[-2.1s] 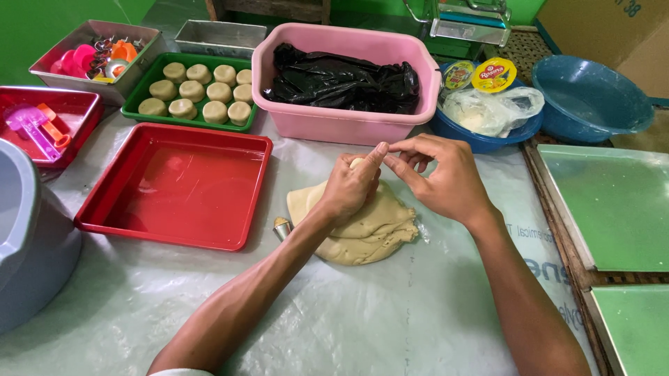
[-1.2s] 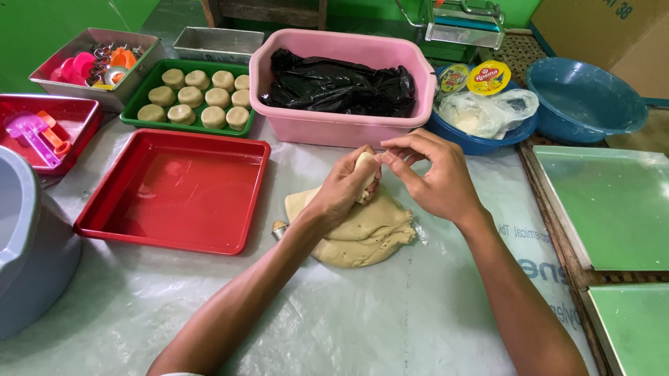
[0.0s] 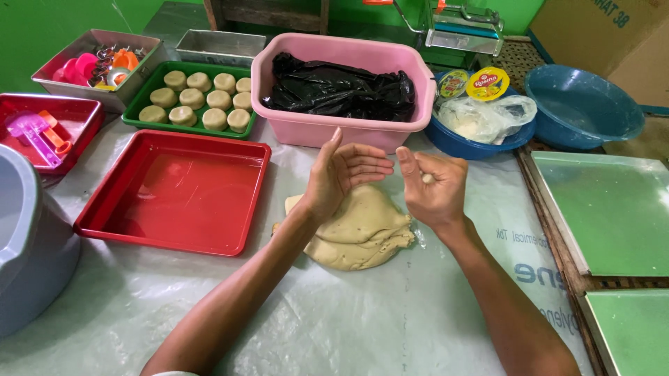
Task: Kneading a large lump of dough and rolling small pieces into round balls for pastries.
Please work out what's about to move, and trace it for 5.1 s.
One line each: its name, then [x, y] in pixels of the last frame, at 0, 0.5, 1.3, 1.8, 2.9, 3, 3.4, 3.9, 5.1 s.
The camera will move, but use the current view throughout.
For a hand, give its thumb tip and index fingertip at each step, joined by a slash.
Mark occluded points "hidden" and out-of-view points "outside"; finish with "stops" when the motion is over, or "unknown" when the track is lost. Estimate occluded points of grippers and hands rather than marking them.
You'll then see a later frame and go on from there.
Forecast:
small piece of dough: [428, 180] [354, 174] [345, 170] [352, 176] [345, 168] [349, 177] [353, 179] [362, 183] [354, 182]
left hand: [336, 131]/[383, 152] [342, 138]/[369, 127] [380, 166]/[360, 185] [350, 148]/[368, 168] [367, 158]/[363, 184] [357, 143]/[353, 189] [351, 143]/[358, 197] [365, 147]/[368, 197] [366, 156]/[366, 188]
right hand: [401, 147]/[419, 192] [353, 179]/[342, 151] [388, 153]/[380, 133] [383, 152]/[372, 144] [408, 144]/[390, 154] [409, 143]/[391, 153] [357, 180]/[356, 160] [362, 187]/[358, 176] [377, 222]/[377, 217]

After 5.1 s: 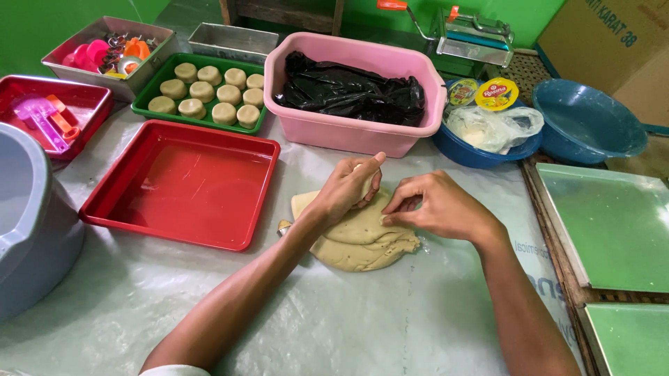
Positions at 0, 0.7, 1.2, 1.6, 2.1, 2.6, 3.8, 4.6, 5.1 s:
small piece of dough: [365, 181] [368, 183] [363, 175] [362, 175] [363, 182] [419, 187] [365, 195] [358, 211] [365, 209]
left hand: [379, 156]/[377, 187] [376, 168]/[389, 177] [388, 167]/[379, 194] [386, 164]/[379, 195] [358, 138]/[382, 179] [364, 127]/[396, 145] [394, 205]/[392, 189] [363, 174]/[372, 210] [363, 171]/[387, 196]
right hand: [387, 222]/[387, 217] [381, 221]/[392, 197] [386, 225]/[389, 196] [385, 218]/[387, 198] [382, 172]/[391, 143] [395, 163]/[387, 172] [354, 217]/[371, 176] [384, 217]/[390, 171] [389, 209]/[389, 178]

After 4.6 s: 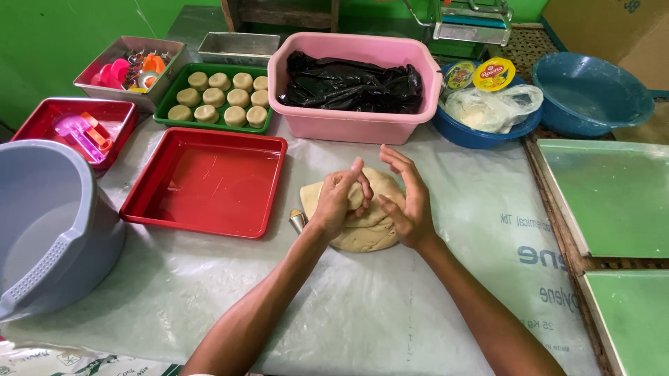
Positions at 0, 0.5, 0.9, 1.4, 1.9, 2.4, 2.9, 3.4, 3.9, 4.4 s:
small piece of dough: [355, 194] [362, 192] [374, 202] [393, 218] [395, 220] [362, 218] [362, 218] [385, 221] [405, 224] [405, 217]
left hand: [357, 160]/[368, 192] [356, 158]/[382, 178] [340, 163]/[391, 163] [367, 186]/[391, 154] [375, 223]/[386, 154] [347, 203]/[338, 123] [344, 213]/[338, 121] [381, 248]/[382, 145] [423, 291]/[406, 164] [423, 272]/[400, 162]
right hand: [375, 197]/[380, 155] [379, 189]/[378, 162] [368, 178]/[373, 159] [409, 178]/[400, 131] [426, 199]/[413, 122] [376, 233]/[360, 160] [377, 200]/[357, 173] [388, 208]/[362, 180] [432, 164]/[397, 140] [451, 173]/[410, 128]

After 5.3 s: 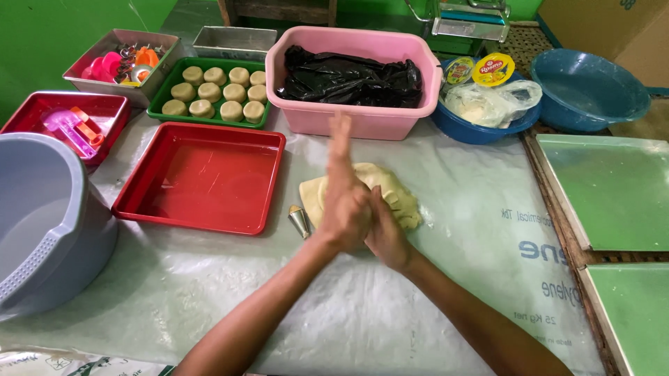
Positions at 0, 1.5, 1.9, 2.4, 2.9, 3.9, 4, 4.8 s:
small piece of dough: hidden [371, 184] [378, 181] [378, 184] [381, 191] [390, 186] [386, 187] [383, 186]
left hand: [361, 203]/[347, 119] [379, 172]/[373, 140] [387, 188]/[374, 141] [379, 174]/[366, 143] [391, 197]/[376, 137] [389, 182]/[373, 137] [386, 180]/[372, 136] [385, 196]/[378, 141]
right hand: [381, 198]/[343, 194] [358, 208]/[358, 157] [363, 193]/[374, 167] [355, 196]/[364, 167] [366, 207]/[363, 175] [362, 196]/[375, 170] [362, 203]/[366, 159] [363, 200]/[367, 163]

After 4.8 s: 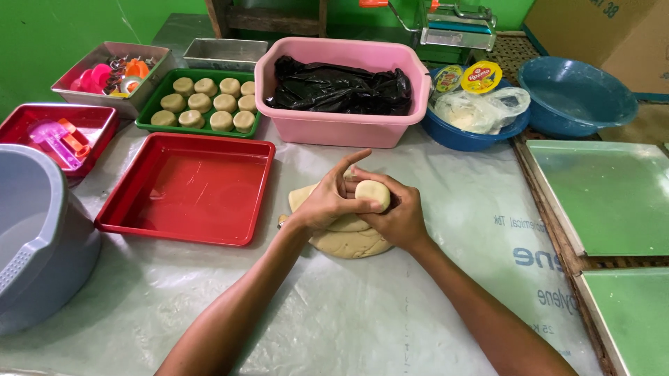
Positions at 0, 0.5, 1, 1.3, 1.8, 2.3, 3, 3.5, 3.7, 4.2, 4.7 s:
left hand: [375, 206]/[367, 150] [375, 195]/[364, 154] [367, 185]/[358, 154] [373, 191]/[362, 153] [377, 200]/[365, 148] [371, 183]/[362, 150] [380, 202]/[367, 143] [367, 179]/[358, 151] [373, 186]/[364, 148] [380, 185]/[365, 145] [383, 203]/[365, 148]
right hand: [352, 210]/[354, 172] [353, 201]/[361, 178] [350, 209]/[357, 176] [349, 209]/[352, 172] [354, 211]/[349, 171] [337, 211]/[346, 188] [354, 208]/[349, 173] [351, 200]/[371, 175] [356, 206]/[361, 174] stops

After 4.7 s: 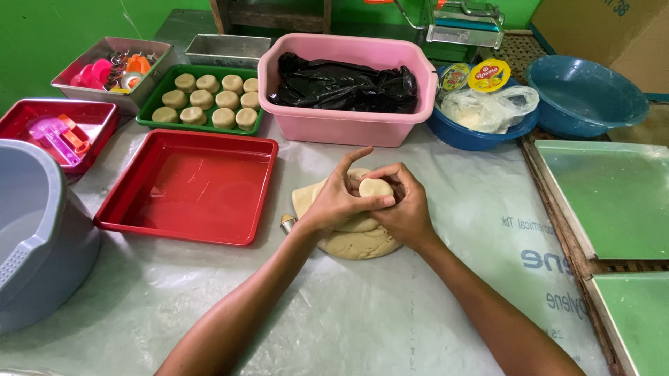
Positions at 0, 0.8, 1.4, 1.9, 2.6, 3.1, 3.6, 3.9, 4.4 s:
small piece of dough: [375, 191] [373, 184] [365, 185] [361, 188] [357, 186] [357, 187] [363, 195] [349, 188] [375, 175]
left hand: [387, 203]/[369, 147] [389, 205]/[382, 156] [397, 208]/[388, 164] [387, 207]/[359, 140] [375, 202]/[362, 140] [374, 205]/[363, 140] [374, 193]/[359, 141] [345, 152]/[355, 140] [374, 178]/[354, 143]
right hand: [355, 205]/[368, 175] [362, 208]/[363, 165] [373, 190]/[366, 171] [372, 189]/[357, 180] [363, 195]/[356, 170] [367, 197]/[353, 182] [352, 201]/[365, 160] [342, 213]/[353, 163] [364, 190]/[381, 160]

